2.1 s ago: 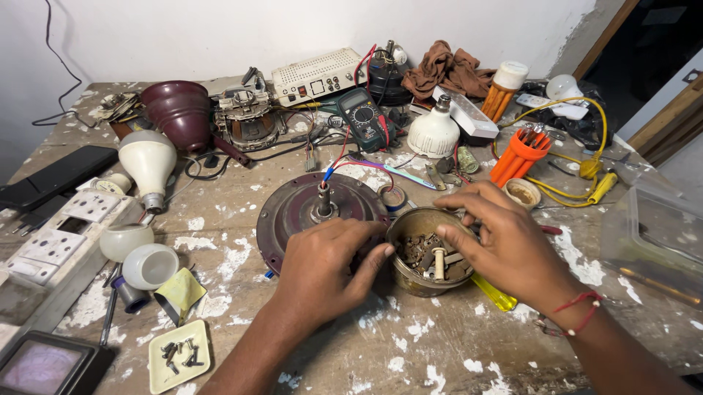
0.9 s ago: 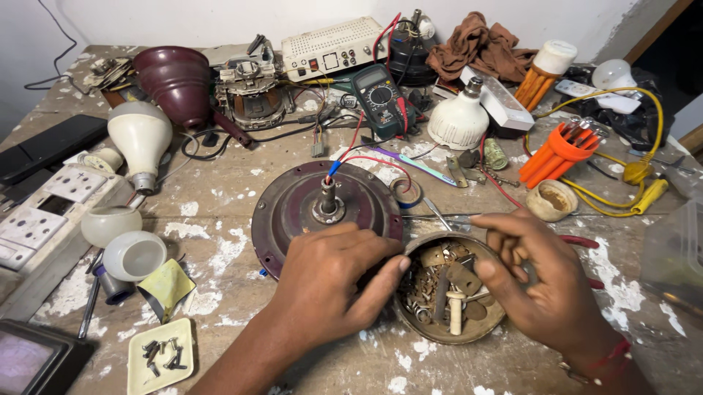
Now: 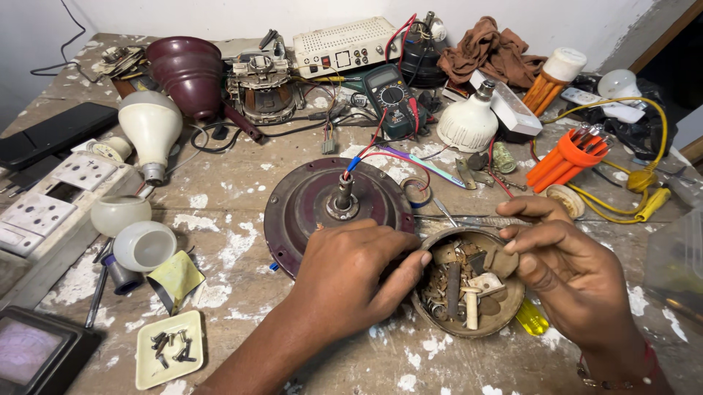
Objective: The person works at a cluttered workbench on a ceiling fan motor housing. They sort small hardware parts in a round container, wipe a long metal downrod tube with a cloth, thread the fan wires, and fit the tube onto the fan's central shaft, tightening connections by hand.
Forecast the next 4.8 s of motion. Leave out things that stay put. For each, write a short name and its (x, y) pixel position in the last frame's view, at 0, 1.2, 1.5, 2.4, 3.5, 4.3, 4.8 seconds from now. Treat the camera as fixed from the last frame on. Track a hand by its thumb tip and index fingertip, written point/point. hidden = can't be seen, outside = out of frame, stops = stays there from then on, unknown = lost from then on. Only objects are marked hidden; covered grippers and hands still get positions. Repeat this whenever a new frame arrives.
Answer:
round container of small hardware: (468, 283) (467, 282) (492, 308) (695, 347) outside stops
maroon ceiling fan motor housing: (339, 214) (339, 214) (339, 214) (339, 214) (339, 236) (340, 244) (336, 230)
left hand: (422, 261)/(413, 251) (420, 261)/(408, 254) (436, 297)/(422, 279) (344, 198)/(355, 214) (327, 201)/(331, 189) (346, 207)/(345, 196) (209, 75)/(155, 49)
right hand: (521, 262)/(510, 248) (502, 264)/(496, 240) (532, 278)/(524, 252) outside (339, 209)/(347, 182) (372, 224)/(374, 192) (365, 219)/(362, 190)

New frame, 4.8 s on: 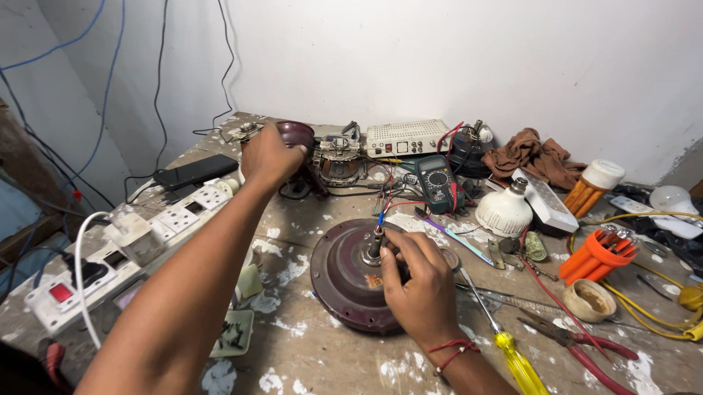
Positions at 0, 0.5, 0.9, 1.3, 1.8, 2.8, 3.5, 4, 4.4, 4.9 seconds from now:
maroon fan canopy cup: (293, 138) (298, 144) (291, 131) (287, 152) (283, 167) (544, 177) (494, 267) (492, 266) (486, 261) (493, 263)
maroon fan canopy cup: (292, 162) (292, 162) (292, 162) (292, 162) (292, 162) (292, 162) (293, 168) (283, 157) (293, 193) (289, 191)
maroon metal downrod tube: (314, 182) (314, 182) (314, 182) (314, 182) (314, 182) hidden hidden hidden (294, 134) (382, 100)
left hand: (307, 148)/(280, 130) (293, 128)/(285, 127) (286, 112)/(278, 112) (285, 121)/(273, 127) (266, 133)/(266, 143) (401, 130)/(382, 121) (341, 187)/(331, 178) (340, 167)/(321, 155) (310, 128)/(304, 129) (341, 126)/(351, 131)
right hand: (385, 252)/(386, 231) (401, 239)/(402, 221) (399, 241)/(400, 222) (398, 248)/(400, 228) (398, 252)/(400, 234) (510, 213)/(599, 202) (495, 268)/(521, 234) (499, 251)/(539, 222) (490, 242)/(531, 205) (469, 232)/(499, 198)

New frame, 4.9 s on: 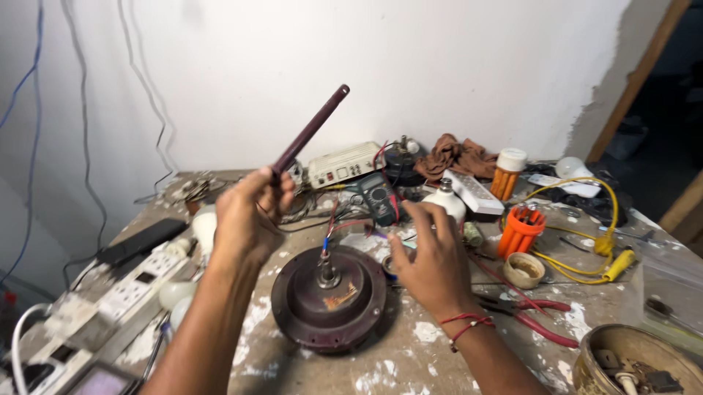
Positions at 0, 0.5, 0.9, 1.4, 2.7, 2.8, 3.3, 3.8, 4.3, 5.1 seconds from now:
maroon metal downrod tube: (301, 139) (340, 138) (330, 160) (384, 228) (362, 214) (347, 210) (283, 177) (262, 186) (265, 189) (247, 184)
brown cloth rag: (456, 158) (456, 158) (456, 158) (456, 158) (456, 158) (456, 158) (456, 158) (432, 152) (427, 155) (428, 86)
left hand: (264, 171)/(275, 173) (308, 205)/(317, 192) (292, 220)/(291, 198) (314, 240)/(315, 211) (293, 226)/(291, 200) (297, 227)/(289, 200) (270, 208)/(277, 204) (257, 205)/(276, 204) (262, 205)/(282, 206) (247, 201)/(266, 201)
right hand: (392, 237)/(407, 203) (365, 250)/(375, 214) (347, 253)/(368, 211) (396, 231)/(391, 228) (391, 204)/(377, 222) (375, 195)/(367, 213) (343, 137)/(347, 152) (397, 131)/(434, 115) (394, 130)/(417, 153) (407, 49)/(414, 36)

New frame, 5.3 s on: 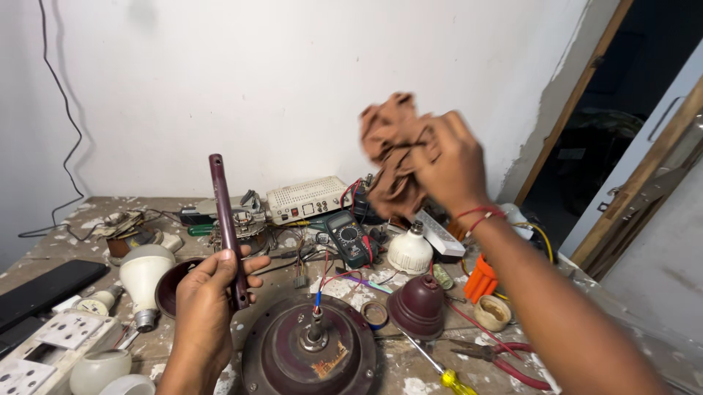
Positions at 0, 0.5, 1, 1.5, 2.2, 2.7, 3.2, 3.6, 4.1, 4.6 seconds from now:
maroon metal downrod tube: (228, 232) (248, 237) (238, 232) (293, 240) (285, 221) (276, 257) (256, 277) (247, 273) (237, 267) (227, 263)
brown cloth rag: (395, 154) (302, 222) (264, 239) (313, 216) (290, 238) (292, 256) (309, 265) (278, 282) (251, 306) (266, 296)
left hand: (228, 251)/(248, 249) (245, 256)/(267, 253) (241, 257)/(256, 247) (287, 277)/(289, 263) (271, 268)/(268, 251) (269, 280)/(279, 273) (270, 292)/(261, 275) (258, 280)/(260, 275) (221, 268)/(233, 267) (223, 269)/(233, 263)
right hand: (416, 135)/(417, 116) (343, 214)/(337, 188) (277, 242)/(282, 215) (312, 198)/(321, 196) (284, 229)/(275, 231) (280, 237)/(266, 245) (289, 240)/(281, 255) (268, 257)/(267, 270) (233, 282)/(240, 300) (241, 275)/(238, 273)

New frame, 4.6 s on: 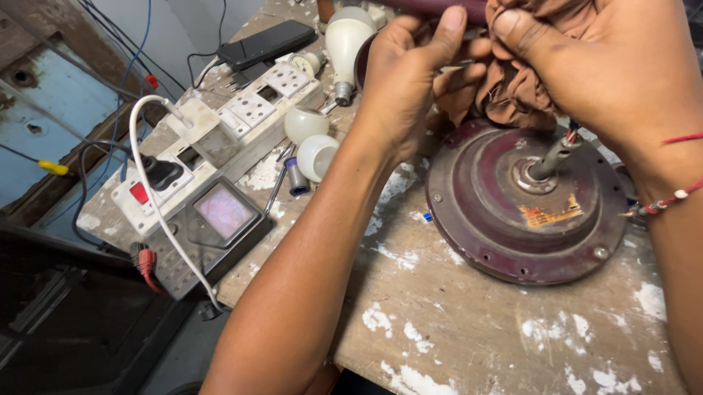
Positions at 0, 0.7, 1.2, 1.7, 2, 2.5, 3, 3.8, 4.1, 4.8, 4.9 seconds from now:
maroon metal downrod tube: (461, 9) (429, 14) (445, 14) outside outside outside outside outside outside outside hidden
brown cloth rag: (522, 68) (540, 29) (583, 8) outside outside outside outside outside outside outside outside
left hand: (455, 15)/(467, 15) (455, 6)/outside (481, 10)/outside outside outside outside outside outside outside outside outside
right hand: (495, 15)/(490, 10) (515, 32)/(523, 5) (544, 14)/outside outside outside outside outside outside outside unknown

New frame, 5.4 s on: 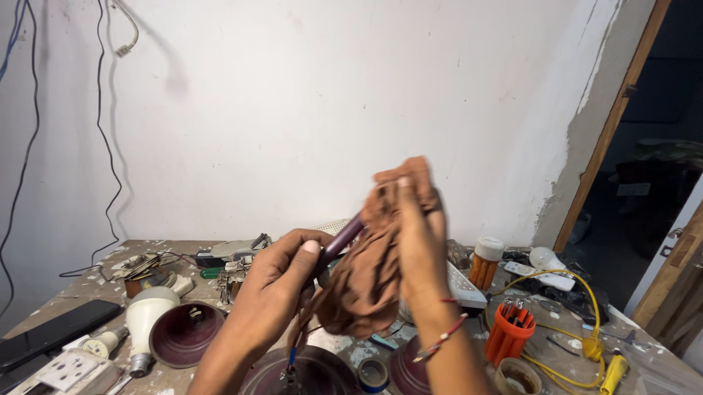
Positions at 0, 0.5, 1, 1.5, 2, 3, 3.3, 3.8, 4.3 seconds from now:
maroon metal downrod tube: (346, 236) (332, 230) (339, 206) (256, 193) (236, 221) (239, 220) (248, 210) (250, 208) (348, 252)
brown cloth rag: (373, 252) (355, 262) (367, 256) (305, 286) (309, 302) (316, 303) (317, 323) (340, 300) (376, 249)
left hand: (316, 247)/(334, 248) (312, 243)/(333, 239) (321, 245)/(327, 245) (272, 229)/(282, 222) (242, 221)/(268, 222) (252, 231)/(274, 224) (271, 230)/(286, 228) (264, 230)/(274, 227) (332, 283)/(334, 274)
right hand: (404, 176)/(379, 184) (356, 197)/(346, 194) (400, 180)/(377, 179) (278, 244)/(298, 249) (296, 239)/(286, 230) (295, 255)/(291, 247) (286, 303)/(298, 281) (312, 261)/(313, 252) (375, 184)/(367, 198)

